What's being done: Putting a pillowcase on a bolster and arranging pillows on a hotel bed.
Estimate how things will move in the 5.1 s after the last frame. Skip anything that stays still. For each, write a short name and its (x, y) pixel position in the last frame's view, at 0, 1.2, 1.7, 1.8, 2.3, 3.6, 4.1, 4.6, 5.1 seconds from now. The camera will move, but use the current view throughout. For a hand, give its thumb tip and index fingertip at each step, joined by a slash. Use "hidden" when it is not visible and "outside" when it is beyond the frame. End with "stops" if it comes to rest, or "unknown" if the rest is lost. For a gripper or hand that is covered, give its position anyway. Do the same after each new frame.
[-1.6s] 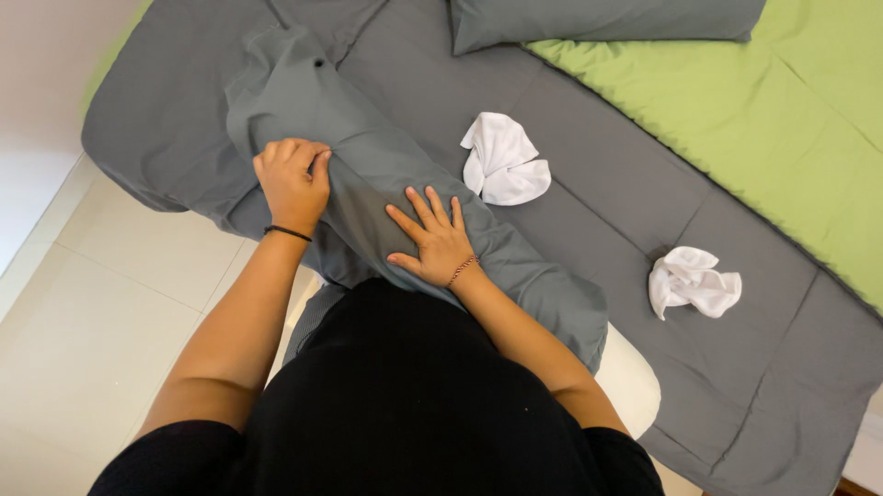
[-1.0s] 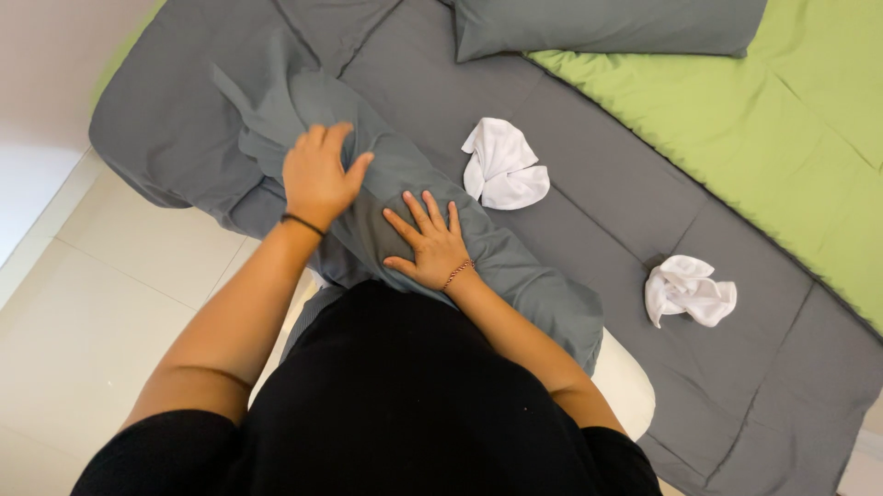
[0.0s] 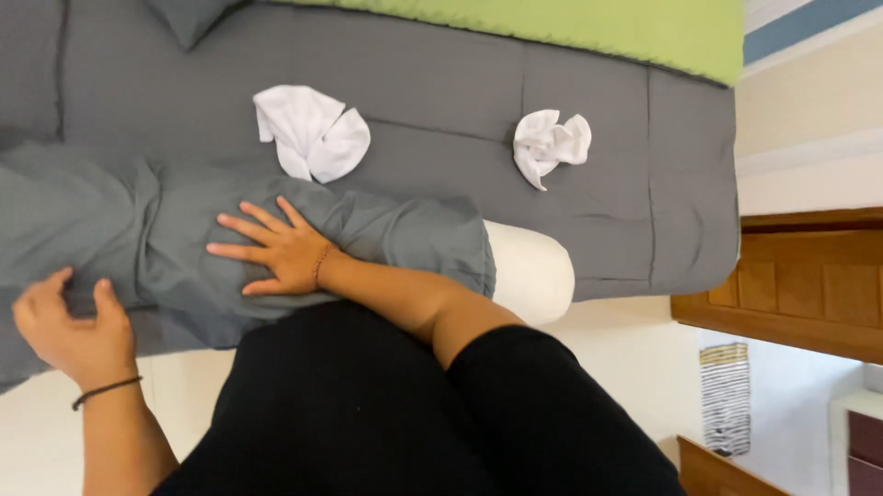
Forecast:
long bolster in a grey pillowcase: (262, 241) (293, 247) (281, 253) (279, 243) (294, 255) (281, 262) (290, 264) (319, 252) (292, 249)
left hand: (108, 288)/(82, 280) (144, 262)/(139, 258) (62, 191)/(38, 155) (71, 191)/(38, 153) (81, 207)/(42, 162) (83, 228)/(30, 177) (72, 239)/outside (51, 239)/outside (139, 295)/(25, 274)
right hand: (250, 293)/(220, 244) (255, 286)/(227, 236) (377, 228)/(390, 211) (411, 229)/(430, 219) (483, 248)/(488, 259) (529, 289)/(538, 302) (460, 242)/(477, 242) (499, 230)/(505, 246) (464, 253)/(483, 255)

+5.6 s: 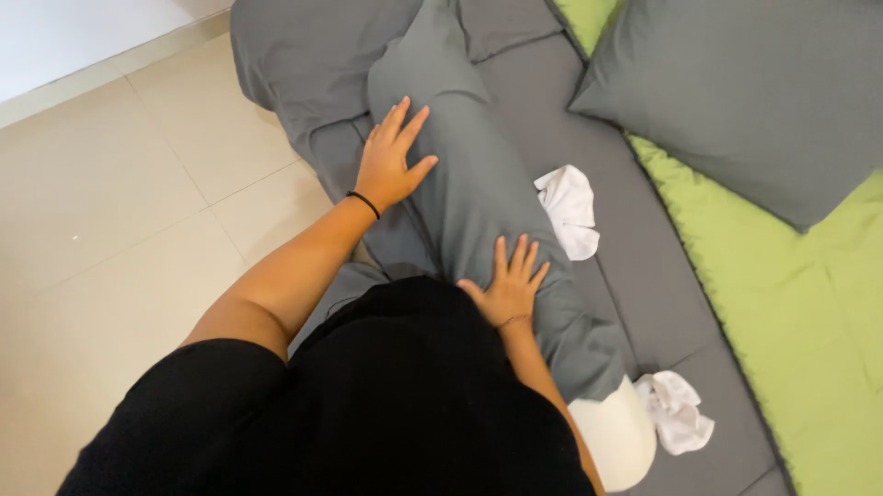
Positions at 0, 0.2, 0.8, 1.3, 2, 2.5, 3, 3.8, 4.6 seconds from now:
long bolster in a grey pillowcase: (497, 234) (490, 235) (496, 238) (494, 238) (493, 249) (485, 219) (489, 220) (470, 227) (523, 227)
left hand: (433, 163)/(428, 113) (427, 131)/(410, 106) (452, 175)/(447, 172) (392, 140)/(389, 134) (405, 109)/(409, 96) (423, 79)/(429, 58) (410, 80)/(417, 57) (384, 108)/(394, 79) (396, 101)/(378, 46)
right hand: (461, 282)/(504, 239) (470, 283)/(489, 245) (450, 282)/(495, 239) (448, 284)/(494, 239) (470, 281)/(497, 251) (527, 262)/(533, 265) (584, 367)/(591, 383) (603, 385)/(606, 401) (540, 324)/(561, 330)

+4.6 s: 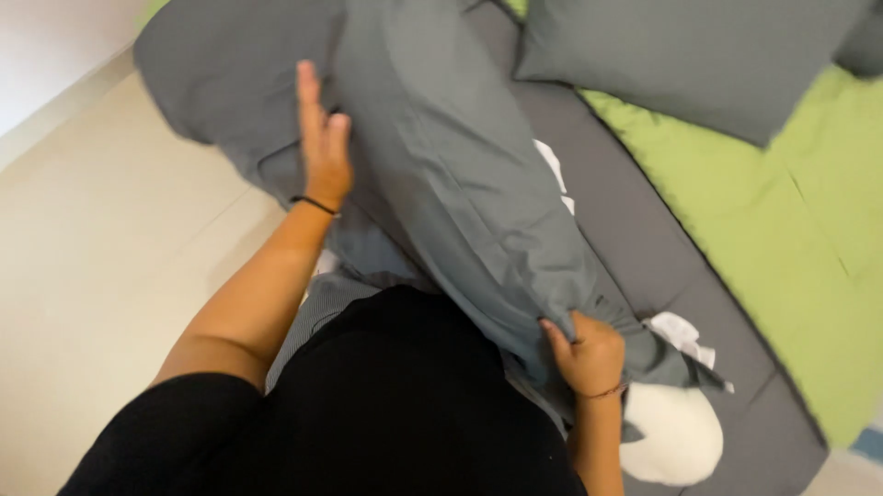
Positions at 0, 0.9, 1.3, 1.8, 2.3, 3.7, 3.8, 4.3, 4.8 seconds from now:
long bolster in a grey pillowcase: (504, 227) (471, 242) (473, 245) (476, 244) (476, 241) (470, 243) (471, 244) (478, 254) (477, 257)
left hand: (344, 125)/(310, 72) (402, 175)/(389, 163) (403, 179)/(399, 180) (440, 158)/(424, 140) (456, 203)/(459, 194) (376, 232)/(375, 228) (374, 225)/(368, 208) (382, 231)/(381, 221) (410, 127)/(415, 95)
right hand: (541, 319)/(563, 319) (429, 245)/(448, 196) (429, 244)/(448, 195) (425, 247)/(442, 199) (424, 244)/(443, 200) (433, 231)/(452, 185) (434, 231)/(454, 184) (436, 231)/(454, 185) (555, 278)/(563, 283)

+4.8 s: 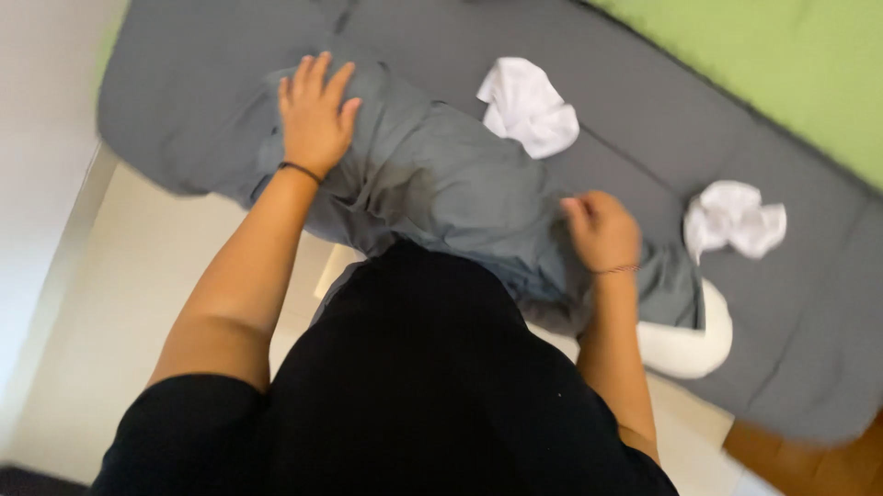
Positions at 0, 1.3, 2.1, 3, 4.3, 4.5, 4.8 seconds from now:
long bolster in a grey pillowcase: (476, 214) (488, 216) (507, 223) (557, 215) (503, 211) (465, 186) (464, 194)
left hand: (358, 106)/(348, 69) (350, 113)/(341, 74) (328, 99)/(304, 78) (331, 119)/(309, 111) (279, 133)/(278, 118) (228, 138)/(250, 128) (244, 135)/(254, 139)
right hand: (564, 207)/(575, 207) (726, 334)/(734, 346) (749, 304)/(739, 317) (792, 312)/(783, 326) (640, 269)/(659, 289) (598, 283)/(617, 293) (601, 264)/(607, 276)

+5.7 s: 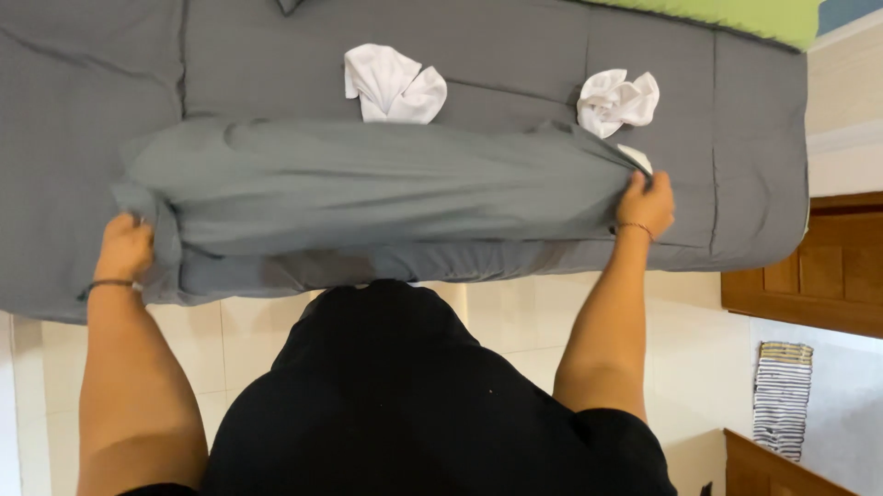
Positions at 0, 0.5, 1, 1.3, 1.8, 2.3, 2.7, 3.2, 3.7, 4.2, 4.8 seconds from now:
long bolster in a grey pillowcase: (386, 186) (388, 202) (391, 220) (385, 205) (392, 214) (395, 211) (411, 212) (406, 223) (422, 219) (404, 199) (406, 228)
left hand: (157, 221)/(158, 227) (122, 223)/(131, 219) (147, 227)/(151, 218) (104, 213)/(111, 191) (147, 231)/(156, 238) (138, 223)/(149, 220) (136, 231)/(153, 235) (160, 240)/(162, 232) (129, 229)/(136, 223) (149, 231)/(159, 238) (171, 261)/(170, 264)
right hand: (639, 175)/(651, 185) (627, 151)/(638, 150) (632, 179)/(646, 190) (684, 172)/(681, 184) (642, 212)/(646, 211) (648, 178)/(652, 186) (661, 164)/(665, 174) (672, 209)/(675, 215) (689, 208)/(678, 214) (679, 241)/(673, 237) (671, 212)/(667, 218)

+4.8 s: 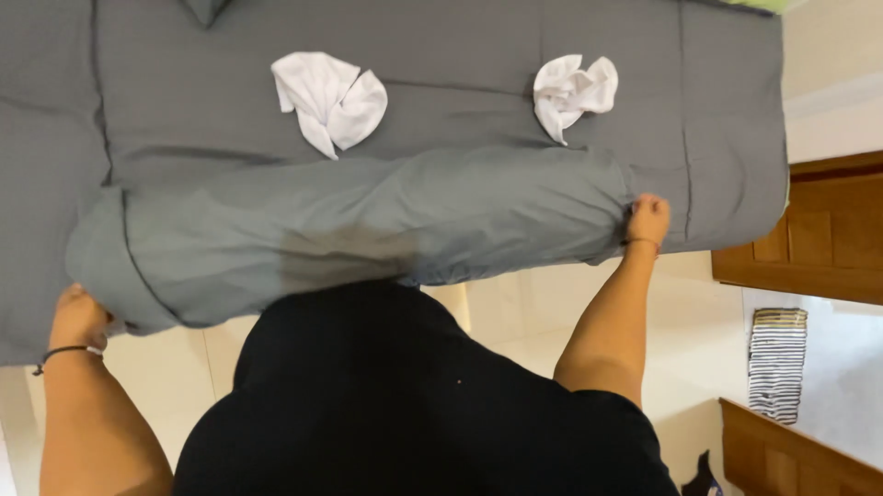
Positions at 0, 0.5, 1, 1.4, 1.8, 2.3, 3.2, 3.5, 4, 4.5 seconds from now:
long bolster in a grey pillowcase: (359, 227) (378, 220) (298, 230) (303, 239) (314, 238) (340, 222) (314, 182) (362, 187) (355, 213) (358, 195)
left hand: (110, 282)/(111, 285) (94, 262)/(112, 267) (29, 293)/(43, 294) (22, 255)/(51, 251) (17, 253)/outside (188, 214)/(165, 190) (178, 263)/(159, 292) (233, 177)/(198, 150) (323, 195)/(282, 159) (296, 181)/(240, 140)
right hand: (643, 188)/(640, 194) (635, 161)/(647, 159) (485, 153)/(492, 147) (485, 180)/(488, 170) (463, 176)/(476, 158) (539, 173)/(556, 157) (611, 209)/(619, 199) (642, 146)/(653, 123) (611, 154)/(601, 169) (579, 164)/(583, 157)

